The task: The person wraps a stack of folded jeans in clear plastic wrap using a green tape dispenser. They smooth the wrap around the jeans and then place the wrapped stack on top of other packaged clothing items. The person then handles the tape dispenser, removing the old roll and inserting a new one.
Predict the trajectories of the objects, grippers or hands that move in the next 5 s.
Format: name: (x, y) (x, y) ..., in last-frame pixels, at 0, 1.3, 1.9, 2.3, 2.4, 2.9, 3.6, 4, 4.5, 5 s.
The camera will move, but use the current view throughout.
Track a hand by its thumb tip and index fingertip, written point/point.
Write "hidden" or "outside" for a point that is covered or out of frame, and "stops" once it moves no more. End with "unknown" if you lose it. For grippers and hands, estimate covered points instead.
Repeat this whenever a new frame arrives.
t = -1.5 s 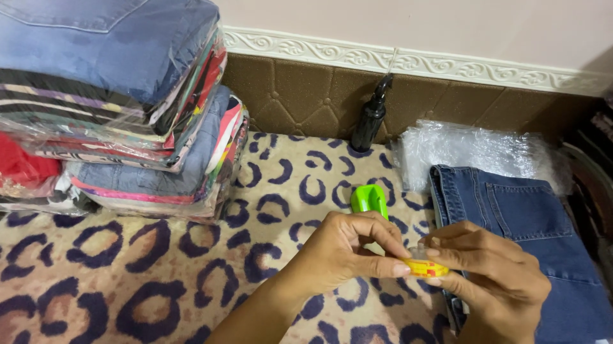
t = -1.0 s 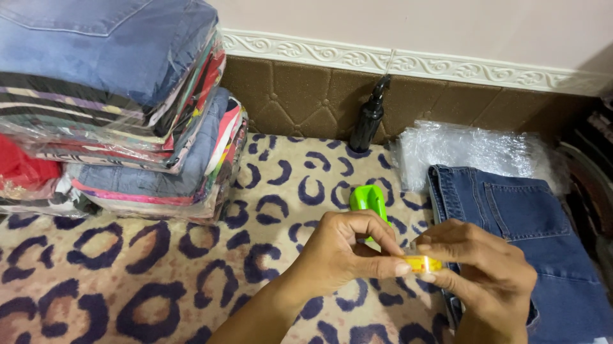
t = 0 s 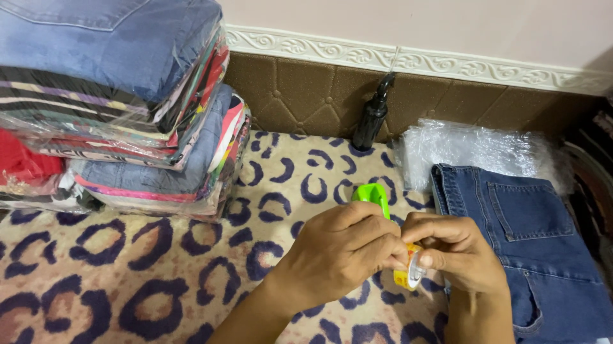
small yellow tape roll: (409, 267) (422, 251) (423, 252) (420, 252) (419, 251) (418, 249) (422, 251) (421, 253) (420, 264) (419, 257)
left hand: (407, 240)/(389, 253) (424, 261)/(413, 249) (412, 251)/(408, 247) (415, 263)/(408, 248) (415, 261)/(411, 251) (411, 251)/(404, 251) (415, 254)/(412, 259) (408, 241)/(399, 251) (404, 256)/(394, 260) (401, 249)/(402, 234)
right hand: (419, 259)/(399, 243) (404, 280)/(407, 228) (396, 277)/(412, 228) (398, 279)/(403, 230) (398, 279)/(404, 228) (398, 274)/(406, 225) (399, 278)/(408, 226) (395, 276)/(412, 226) (400, 292)/(404, 235) (412, 288)/(404, 232)

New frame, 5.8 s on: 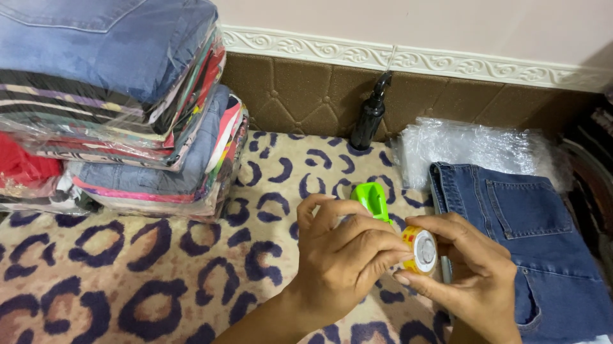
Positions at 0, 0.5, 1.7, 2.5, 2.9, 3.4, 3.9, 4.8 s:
small yellow tape roll: (420, 250) (421, 258) (392, 222) (372, 202) (370, 202) (366, 195) (386, 211) (373, 199)
left hand: (412, 247)/(402, 244) (407, 254)/(396, 247) (368, 214)/(363, 178) (372, 215)/(375, 179) (371, 217)/(377, 181) (366, 207)/(369, 172) (379, 215)/(396, 192) (365, 200)/(374, 188)
right hand: (393, 277)/(410, 223) (398, 286)/(407, 234) (392, 248)/(386, 205) (398, 227)/(387, 217) (387, 216)/(385, 225) (386, 210)/(386, 220) (405, 231)/(406, 243) (379, 214)/(379, 219)

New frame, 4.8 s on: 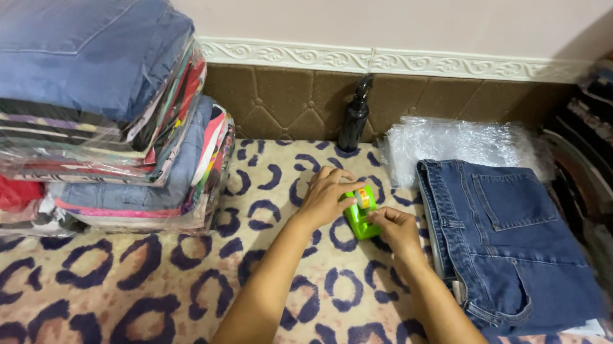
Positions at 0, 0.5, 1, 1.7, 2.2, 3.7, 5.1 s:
left hand: (354, 200)/(363, 187) (370, 202)/(359, 175) (362, 198)/(358, 173) (365, 199)/(359, 181) (366, 200)/(359, 183) (376, 242)/(366, 243) (370, 245)/(365, 233)
right hand: (369, 213)/(369, 218) (367, 213)/(367, 217) (370, 217)/(368, 216) (377, 233)/(375, 235) (378, 236)/(377, 241) (365, 254)/(368, 250) (369, 259)/(368, 251)

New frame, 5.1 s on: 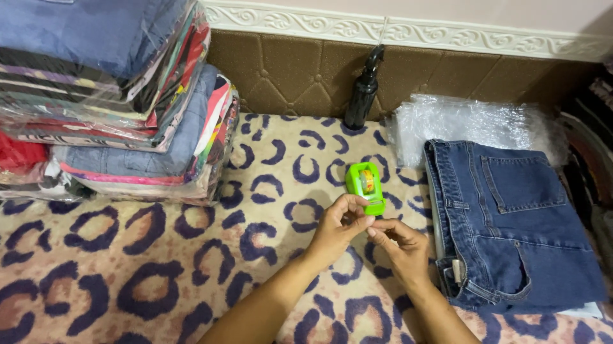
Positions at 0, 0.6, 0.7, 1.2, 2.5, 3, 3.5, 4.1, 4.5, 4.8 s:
left hand: (372, 219)/(368, 208) (372, 237)/(376, 223) (373, 235)/(376, 224) (364, 215)/(359, 218) (373, 226)/(371, 210) (376, 228)/(378, 194) (347, 199)/(354, 185) (346, 198)/(349, 184) stops
right hand: (370, 233)/(370, 226) (370, 232)/(364, 231) (369, 232)/(364, 233) (371, 229)/(358, 221) (367, 234)/(373, 209) (377, 232)/(379, 230) (419, 214)/(417, 250) (388, 227)/(399, 232) (405, 214)/(405, 244) (376, 221)/(376, 224)

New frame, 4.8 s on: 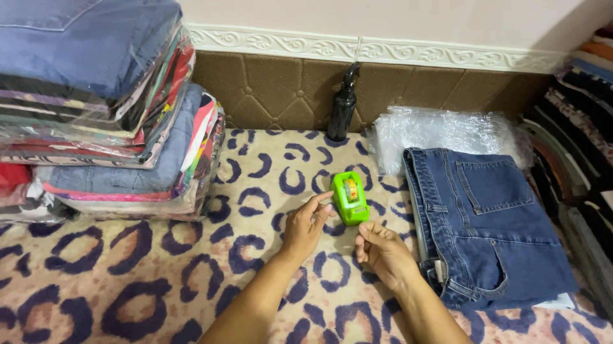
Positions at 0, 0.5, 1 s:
left hand: (329, 206)/(332, 195) (325, 206)/(327, 192) (364, 237)/(365, 218)
right hand: (360, 229)/(361, 231) (451, 249)/(461, 240) (366, 231)/(363, 231)

